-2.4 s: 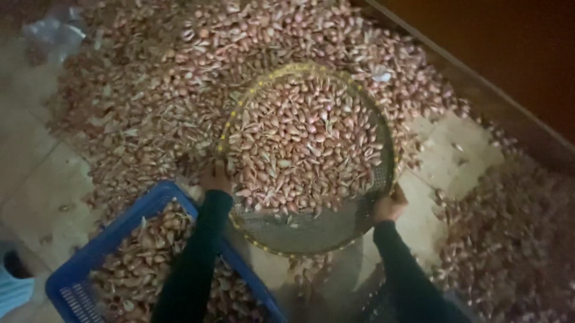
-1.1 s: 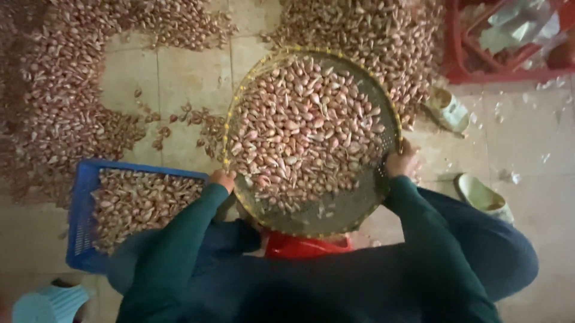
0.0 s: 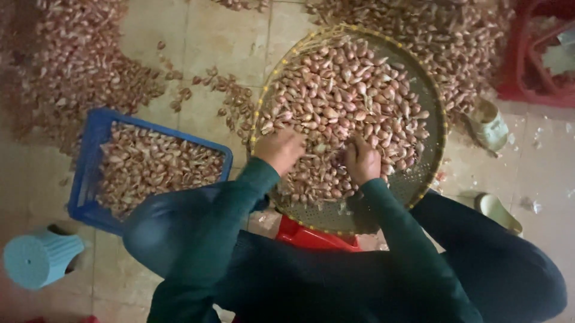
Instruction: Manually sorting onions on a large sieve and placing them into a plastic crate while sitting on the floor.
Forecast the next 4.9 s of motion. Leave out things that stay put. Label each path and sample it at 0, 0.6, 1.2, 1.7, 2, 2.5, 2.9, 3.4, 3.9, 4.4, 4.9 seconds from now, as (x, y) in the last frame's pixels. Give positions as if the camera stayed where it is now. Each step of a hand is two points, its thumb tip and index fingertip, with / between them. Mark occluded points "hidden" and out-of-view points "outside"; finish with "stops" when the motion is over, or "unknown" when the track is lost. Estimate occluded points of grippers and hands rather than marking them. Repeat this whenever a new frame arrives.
blue plastic crate: (151, 175) (153, 160) (159, 145) (174, 121) (182, 120) stops
left hand: (296, 149)/(296, 141) (228, 151)/(230, 163) (220, 89)/(220, 98) (256, 70)/(252, 68) (295, 118)/(298, 111) (308, 148)/(315, 138) (308, 167)/(308, 164) (338, 155)/(341, 150) (336, 156)/(342, 155) (345, 176)/(348, 152) (350, 173)/(345, 158)
right hand: (347, 149)/(346, 145) (324, 159)/(327, 147) (330, 157)/(336, 148) (332, 137)/(344, 130) (363, 144)/(362, 137) (330, 165)/(335, 156) (327, 167)/(327, 158) (354, 153)/(350, 144) (333, 161)/(338, 152) (341, 161)/(340, 164) (351, 164)/(351, 166)

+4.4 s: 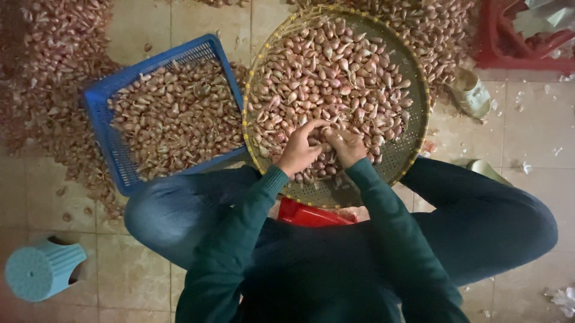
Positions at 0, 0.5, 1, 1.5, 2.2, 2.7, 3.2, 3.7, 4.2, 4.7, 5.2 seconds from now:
left hand: (331, 145)/(331, 122) (335, 142)/(329, 129) (314, 135)/(316, 129) (286, 131)/(295, 125) (289, 134)/(288, 131) (303, 151)/(304, 149) (311, 141)/(307, 136) (298, 130)/(295, 125) (297, 133)/(297, 127) (293, 133)/(295, 127) (281, 138)/(286, 133)
right hand: (327, 134)/(327, 138) (336, 136)/(336, 138) (455, 115)/(484, 106) (353, 155)/(347, 143) (351, 148)/(350, 138) (361, 140)/(355, 132) (365, 130)/(363, 127) (325, 157)/(321, 147) (366, 126)/(374, 130) (320, 145)/(324, 133) (350, 128)/(347, 123)

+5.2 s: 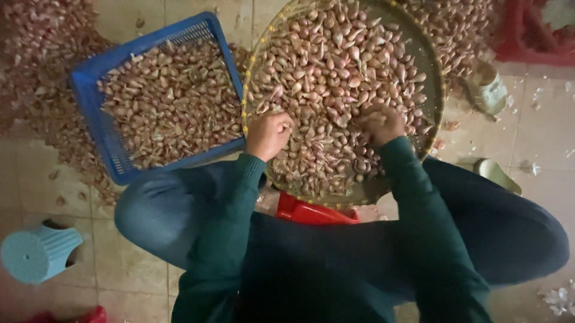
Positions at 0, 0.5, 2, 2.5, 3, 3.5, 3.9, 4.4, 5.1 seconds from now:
handful of small onions: hidden hidden hidden hidden (331, 165) (316, 156) (182, 105) (171, 112) hidden
left hand: (287, 133)/(292, 128) (319, 189)/(318, 187) (318, 154)/(318, 147) (340, 154)/(335, 148) (323, 146)/(324, 145) (317, 132)/(322, 135) (169, 73)/(180, 74) (180, 121)/(180, 100) (148, 95)/(141, 88)
right hand: (362, 126)/(358, 119) (374, 136)/(374, 135) (331, 159)/(329, 154) (338, 143)/(343, 145) (356, 137)/(337, 145) (325, 154)/(315, 137) (180, 90)/(190, 88) (184, 81)/(166, 81) (252, 128)/(250, 114)

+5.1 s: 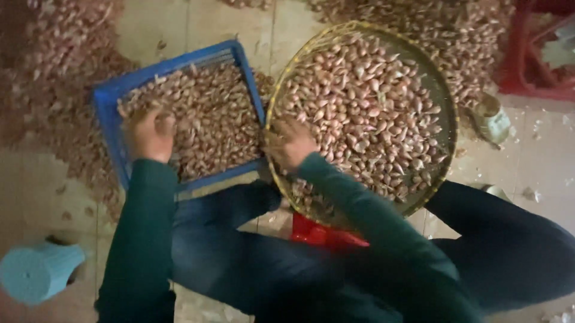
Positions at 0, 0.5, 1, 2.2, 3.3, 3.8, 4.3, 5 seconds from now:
left hand: (168, 118)/(160, 112) (271, 170)/(269, 160) (292, 165)/(293, 160) (294, 144)/(299, 132) (308, 145)/(311, 147) (310, 152)/(308, 145) (291, 154)/(292, 150) (294, 188)/(299, 179)
right hand: (267, 149)/(264, 136) (359, 153)/(352, 137) (335, 180)/(324, 171) (321, 155)/(323, 135) (345, 144)/(341, 140) (327, 152)/(321, 150) (330, 148)/(325, 146) (315, 158)/(317, 138)

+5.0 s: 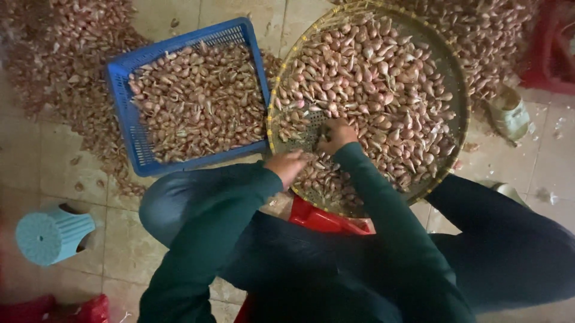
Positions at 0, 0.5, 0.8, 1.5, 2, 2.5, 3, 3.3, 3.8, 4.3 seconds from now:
left hand: (295, 170)/(302, 162) (300, 141)/(300, 140) (306, 146)/(303, 146) (310, 181)/(304, 187) (314, 155)/(306, 158) (314, 143)/(309, 147) (313, 139)/(318, 131) (314, 136)/(321, 130) (345, 138)/(349, 133) (358, 134)/(352, 130)
right hand: (320, 143)/(324, 123) (358, 134)/(361, 135) (339, 168)/(341, 166) (355, 169)/(351, 153) (388, 148)/(391, 143) (418, 146)/(423, 143) (353, 150)/(356, 137) (351, 169)/(351, 153) (389, 149)/(387, 141) (434, 121)/(429, 130)

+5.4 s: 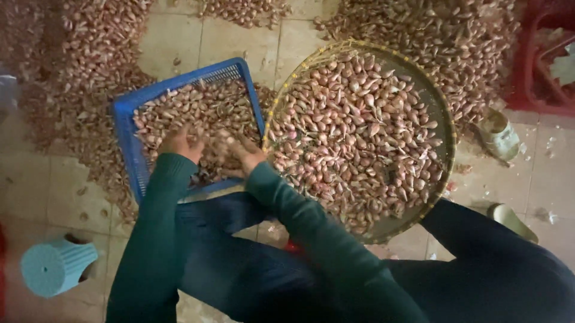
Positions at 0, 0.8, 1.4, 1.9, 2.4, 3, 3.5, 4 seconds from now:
left hand: (198, 138)/(188, 127) (286, 131)/(280, 125) (276, 140)/(278, 136) (284, 159)/(280, 159) (300, 162)/(301, 164) (316, 174)/(311, 170) (303, 185)/(301, 185) (312, 179)/(317, 172)
right hand: (228, 138)/(238, 134) (277, 159)/(278, 154) (333, 152)/(333, 145) (332, 160)/(328, 153) (299, 178)/(308, 160) (331, 158)/(331, 158) (313, 180)/(311, 165) (349, 180)/(343, 173)

